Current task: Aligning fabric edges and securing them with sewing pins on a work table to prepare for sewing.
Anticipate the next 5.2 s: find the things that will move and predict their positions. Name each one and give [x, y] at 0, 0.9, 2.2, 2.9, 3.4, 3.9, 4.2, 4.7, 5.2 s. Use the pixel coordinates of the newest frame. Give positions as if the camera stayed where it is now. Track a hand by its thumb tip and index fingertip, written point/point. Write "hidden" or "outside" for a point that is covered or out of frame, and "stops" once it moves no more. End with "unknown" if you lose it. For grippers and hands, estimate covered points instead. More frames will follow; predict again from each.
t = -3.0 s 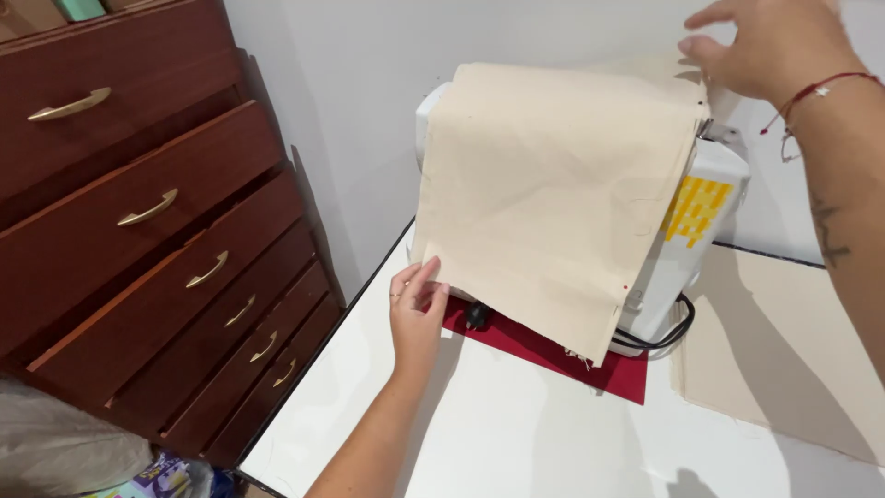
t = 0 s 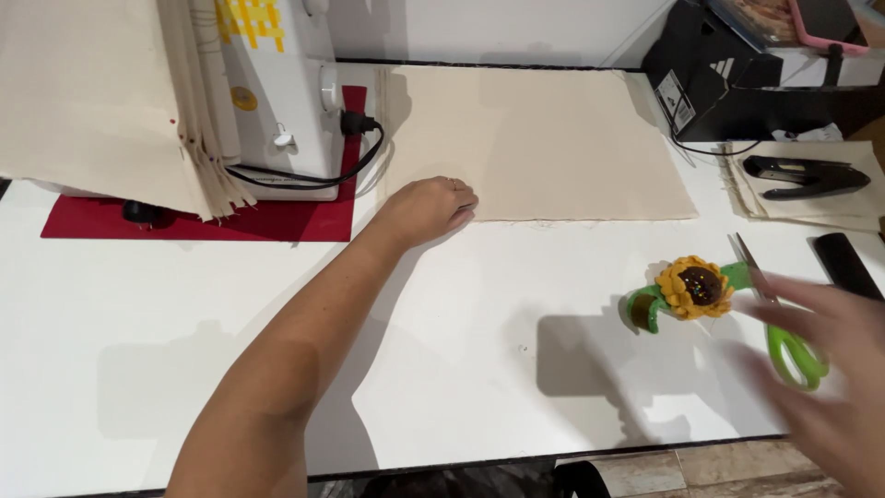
cream fabric sheet: [532, 144] [525, 142] [520, 142] [515, 116] [519, 189] [502, 277] [484, 261] [474, 257] [459, 261]
sunflower pincushion: [690, 289] [736, 290] [691, 297] stops
left hand: [467, 211]/[458, 215] [462, 211]/[456, 213] [466, 211]/[465, 208] [443, 125]/[450, 125] [275, 136]/[310, 192] [215, 116]/[217, 129] [308, 166]/[333, 134] [292, 366]/[306, 345] [297, 402]/[313, 363]
right hand: [724, 360]/[757, 277] [629, 308]/[628, 274] [525, 209]/[522, 207] [625, 168]/[620, 159] unknown

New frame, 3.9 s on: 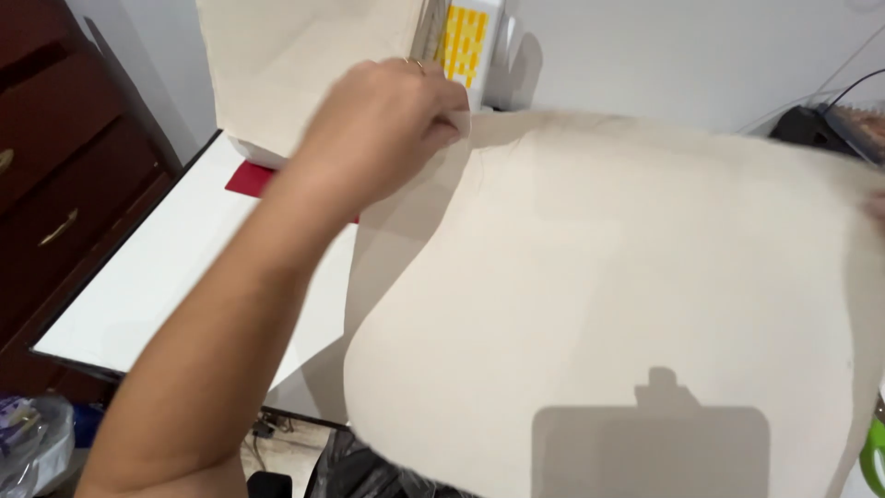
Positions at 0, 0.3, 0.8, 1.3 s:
cream fabric sheet: [615, 311] [571, 302] [559, 296] [560, 293]
left hand: [444, 126]/[440, 136] [463, 182]/[496, 160] [398, 347]/[415, 331] [396, 378]/[417, 349]

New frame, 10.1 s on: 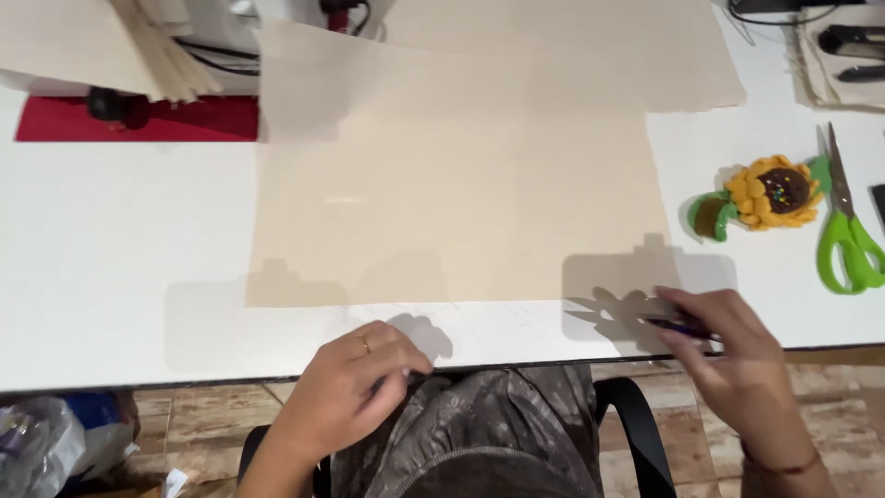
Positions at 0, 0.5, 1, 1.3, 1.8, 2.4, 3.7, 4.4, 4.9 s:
purple thread snips: [680, 326] [540, 297] [522, 299] [519, 300] [510, 303] [596, 290] [602, 295] [619, 296] [611, 297]
left hand: [398, 365]/[429, 372] [512, 362]/[513, 308] [512, 363]/[511, 314] [511, 363]/[510, 314] [505, 361]/[506, 319] [497, 349]/[497, 327] [554, 358]/[560, 314] stops
right hand: [662, 338]/[663, 293] [557, 308]/[541, 281] [548, 292]/[528, 281] [547, 292]/[526, 283] [543, 302]/[515, 288] [625, 296]/[612, 284] [630, 296]/[611, 281] [649, 297]/[630, 282] [641, 298]/[620, 284]

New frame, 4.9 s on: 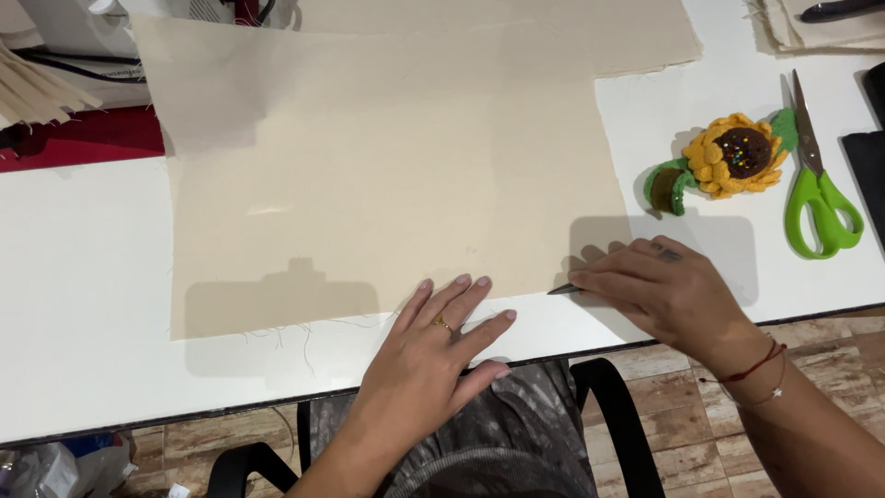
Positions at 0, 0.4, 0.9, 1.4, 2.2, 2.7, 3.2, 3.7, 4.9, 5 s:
purple thread snips: [567, 289] [567, 205] [561, 204] [574, 204] [407, 304] [396, 306] [367, 306] [338, 312] [317, 316] [309, 318]
left hand: [504, 365]/[510, 318] [446, 327]/[393, 241] [619, 484]/[629, 374] outside [381, 369]/[365, 307] [377, 373]/[370, 328] [350, 387]/[352, 341] [357, 410]/[342, 354] [350, 420]/[336, 365] [350, 419]/[337, 363]
right hand: [600, 287]/[575, 274] [544, 245]/[541, 188] [541, 242]/[536, 186] [559, 223]/[548, 182] [429, 304]/[408, 290] [420, 305]/[399, 294] [391, 304]/[367, 293] [362, 309]/[337, 303] [352, 303]/[318, 306] [348, 299]/[308, 307]

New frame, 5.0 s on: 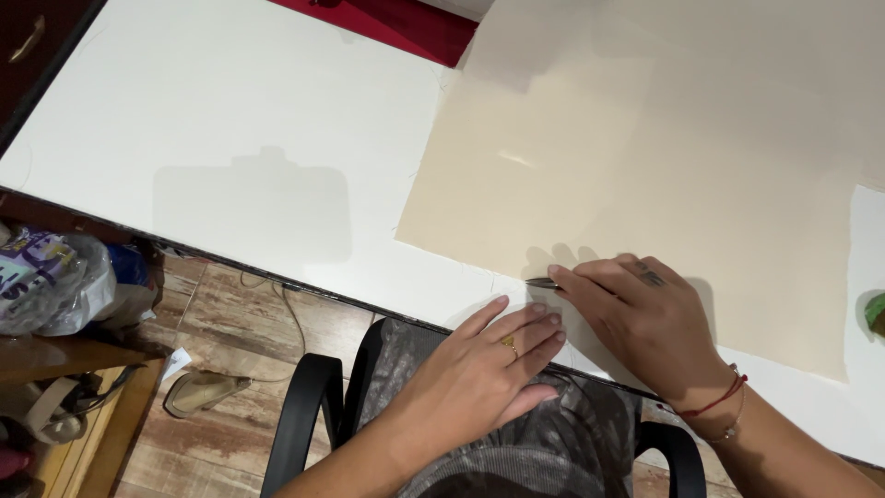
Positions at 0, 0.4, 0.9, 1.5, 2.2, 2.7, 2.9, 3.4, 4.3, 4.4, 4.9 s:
purple thread snips: [545, 284] [533, 280] [540, 282] [537, 281] [541, 277] [521, 280] [520, 279] [522, 280] [486, 275] [485, 275] [480, 269]
left hand: [557, 396]/[559, 337] [556, 396]/[558, 340] [520, 335]/[508, 282] [524, 338]/[512, 295] [515, 351]/[504, 312] [504, 335]/[487, 276] [502, 344]/[490, 299] [505, 341]/[488, 292] [495, 349]/[489, 301] [494, 350]/[488, 300] [479, 347]/[467, 306]
right hand: [588, 284]/[559, 275] [574, 279]/[548, 274] [564, 287]/[552, 271] [571, 285]/[551, 273] [561, 283]/[553, 266] [545, 292]/[532, 270] [543, 290]/[531, 265] [542, 288]/[531, 266] [531, 274]/[496, 262] [530, 275]/[498, 263] [511, 278]/[491, 254]

